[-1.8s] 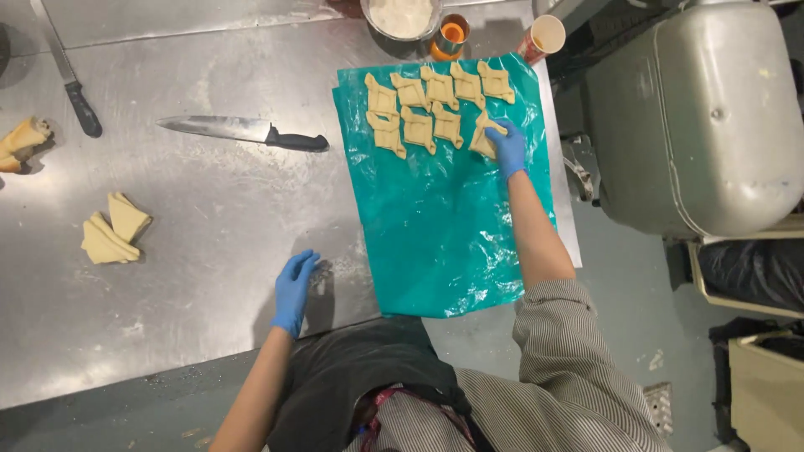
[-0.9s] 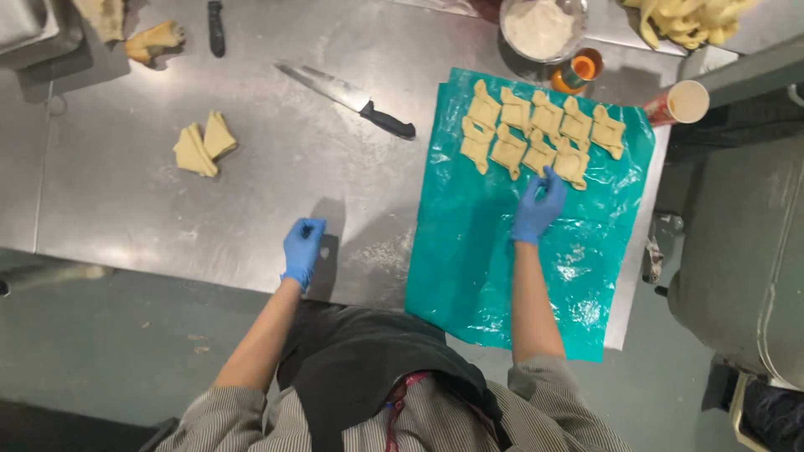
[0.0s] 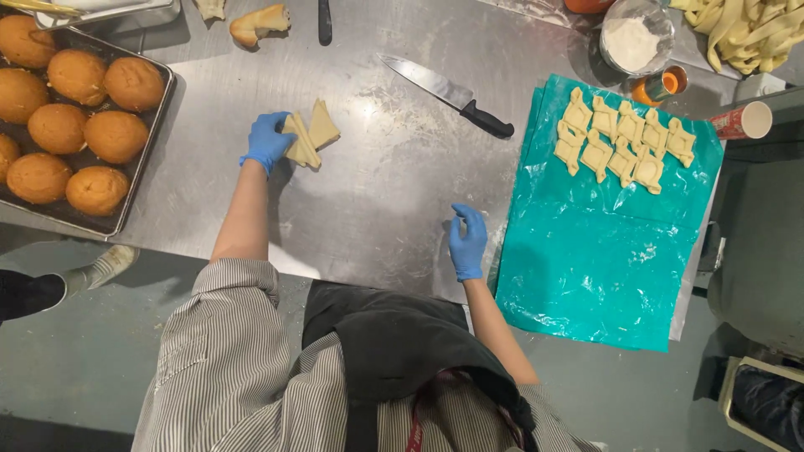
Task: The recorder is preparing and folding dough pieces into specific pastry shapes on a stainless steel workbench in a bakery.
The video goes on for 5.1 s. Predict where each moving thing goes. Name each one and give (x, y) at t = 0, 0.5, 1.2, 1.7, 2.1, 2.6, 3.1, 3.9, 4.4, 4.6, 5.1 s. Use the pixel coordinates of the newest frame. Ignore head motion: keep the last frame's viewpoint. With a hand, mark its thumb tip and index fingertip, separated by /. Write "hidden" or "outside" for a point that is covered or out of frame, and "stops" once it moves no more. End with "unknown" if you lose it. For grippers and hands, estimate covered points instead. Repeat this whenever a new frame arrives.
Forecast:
large black-handled chef's knife: (450, 94) (445, 96) (448, 196) (414, 244) (427, 234) stops
pale pastry dough piece: (295, 142) (308, 171) (354, 200) (359, 205) stops
left hand: (293, 135)/(285, 115) (313, 174)/(312, 163) (365, 212)/(346, 181) (359, 220)/(347, 189) (364, 229)/(361, 211) (367, 223)/(364, 202) stops
right hand: (457, 218)/(457, 205) (475, 127)/(483, 108) (454, 225)/(457, 228) (432, 252)/(434, 243) (441, 241)/(447, 236) (443, 234)/(447, 227) stops

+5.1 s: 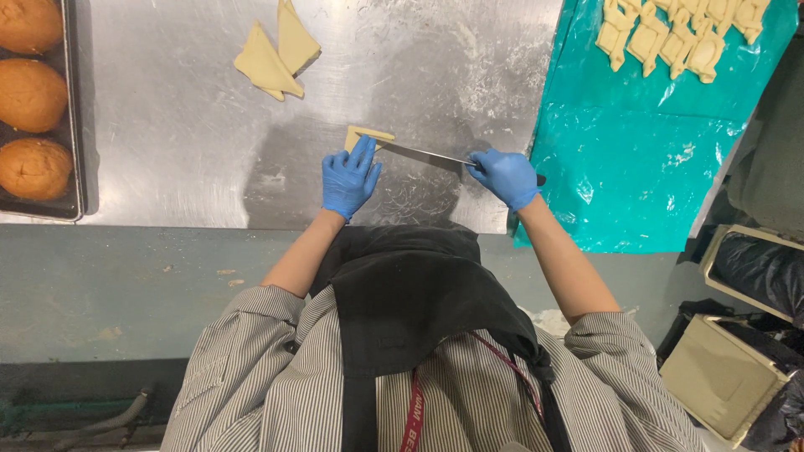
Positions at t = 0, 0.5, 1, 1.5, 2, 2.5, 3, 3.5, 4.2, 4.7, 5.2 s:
large black-handled chef's knife: (450, 158) (451, 160) (450, 156) (451, 162) (447, 164) (447, 164) (461, 150) (425, 191) (413, 201) stops
left hand: (377, 163)/(370, 139) (377, 163)/(370, 137) (380, 165)/(374, 138) (374, 162)/(366, 137) (359, 139)/(356, 130) (355, 127)/(355, 122) (371, 141)/(362, 132) (345, 160)/(334, 136) (351, 158)/(337, 140) stops
right hand: (468, 167)/(474, 161) (466, 168)/(479, 167) (467, 166)/(476, 160) (469, 172)/(485, 170) (469, 172)/(476, 166) (469, 173)/(473, 163) (475, 172)/(480, 161) (441, 207)/(448, 201) (435, 217)/(444, 214) stops

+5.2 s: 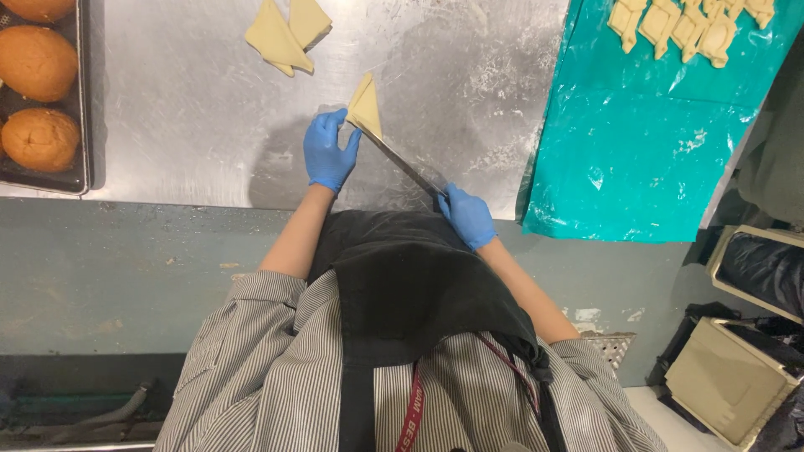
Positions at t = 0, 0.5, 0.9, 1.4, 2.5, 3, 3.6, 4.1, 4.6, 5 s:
large black-handled chef's knife: (417, 177) (419, 177) (421, 176) (420, 176) (454, 114) outside outside stops
pale pastry dough piece: (364, 108) (364, 106) (365, 104) (366, 107) (367, 106) (367, 114) (395, 113) (399, 122) (399, 134) (398, 130)
left hand: (358, 131)/(345, 112) (363, 137)/(362, 119) (368, 140)/(366, 119) (360, 133)/(343, 105) (358, 132)/(347, 102) (376, 119)/(353, 111) (390, 123)/(390, 114) (403, 138)/(397, 127) (393, 132)/(393, 124) (393, 133)/(386, 121)
right hand: (439, 197)/(449, 194) (440, 196)/(450, 192) (439, 196)/(449, 195) (439, 195)/(448, 190) (464, 155)/(471, 155) outside (399, 130)/(401, 114) (410, 134)/(403, 131) (418, 131)/(408, 129) (408, 139)/(408, 128)

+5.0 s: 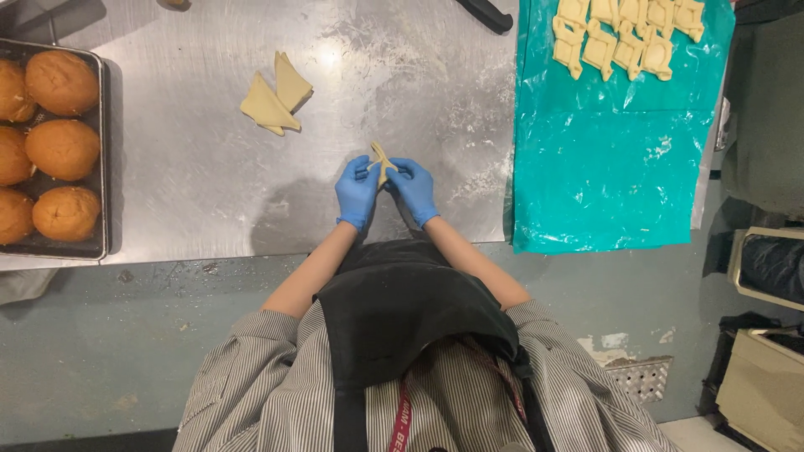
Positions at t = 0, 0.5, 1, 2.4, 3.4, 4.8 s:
pale pastry dough piece: (381, 164) (384, 167) (387, 183) (382, 183) (385, 182) (742, 111)
left hand: (375, 166)/(369, 158) (377, 168)/(367, 157) (380, 176)/(375, 162) (376, 214)/(373, 204) (382, 172)/(376, 165) (512, 169)/(503, 173)
right hand: (389, 170)/(389, 161) (391, 170)/(396, 160) (389, 180)/(396, 164) (386, 213)/(387, 207) (392, 180)/(399, 170) outside/(771, 92)

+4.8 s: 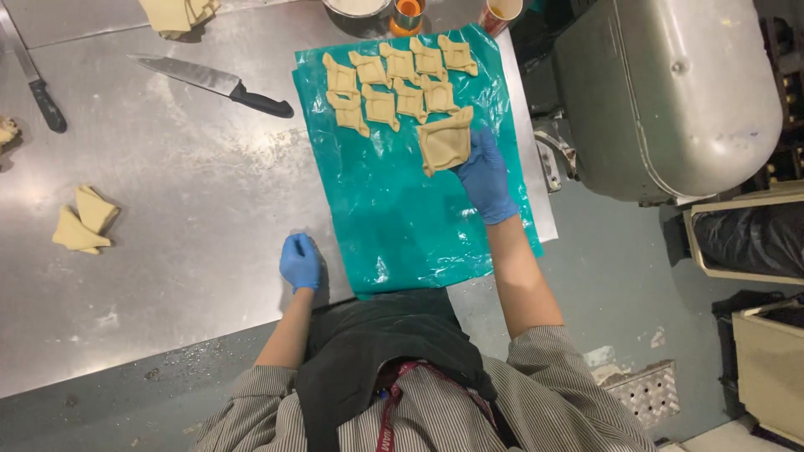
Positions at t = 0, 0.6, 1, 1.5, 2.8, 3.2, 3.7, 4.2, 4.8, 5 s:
large black-handled chef's knife: (216, 82) (216, 82) (216, 82) (216, 82) (181, 102) (201, 252) (197, 269) (198, 274) stops
pale pastry dough piece: (445, 142) (467, 95) stops
folded dough triangle: (77, 232) (77, 232) (77, 232) (77, 232) (141, 245) (146, 254) stops
left hand: (304, 234)/(304, 238) (304, 231)/(302, 234) (305, 228)/(305, 235) (280, 237)/(281, 239) (115, 240)/(115, 231) (133, 259)/(114, 250) (142, 265)/(121, 253) stops
right hand: (486, 129)/(456, 121) (463, 67)/(469, 80) (472, 101)/(477, 83) (319, 224)/(301, 213) (228, 149)/(230, 119) (237, 272)/(245, 264) (234, 287)/(239, 279) stops

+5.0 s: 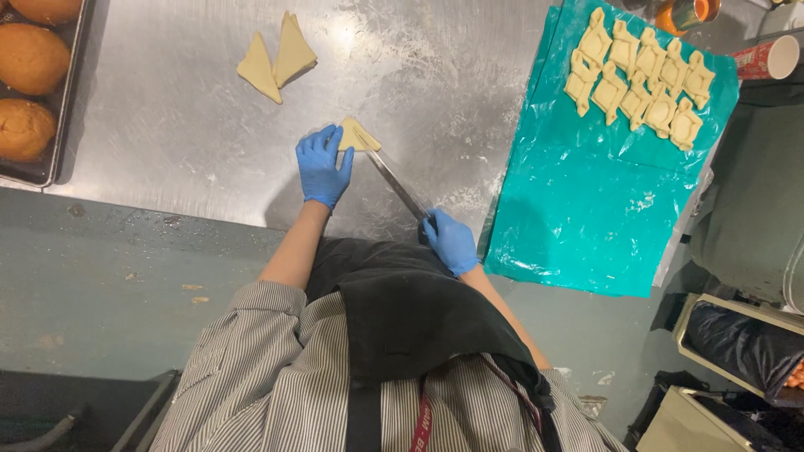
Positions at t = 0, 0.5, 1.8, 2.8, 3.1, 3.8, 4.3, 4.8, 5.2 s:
large black-handled chef's knife: (401, 192) (401, 191) (401, 192) (404, 189) (405, 194) (409, 184) (410, 181) (416, 187) (421, 187)
left hand: (351, 149)/(339, 127) (351, 149)/(339, 128) (351, 149)/(339, 128) (357, 153)/(360, 131) (357, 156)/(358, 131) (345, 122)/(347, 109) (347, 112)/(345, 116) (341, 150)/(329, 139) (360, 156)/(341, 118)
right hand: (425, 221)/(429, 214) (425, 222)/(429, 214) (424, 222)/(429, 217) (424, 215)/(433, 214) (423, 218)/(434, 215) (425, 215)/(433, 208) (428, 215)/(436, 205) (437, 220)/(443, 208) (442, 206)/(446, 195)

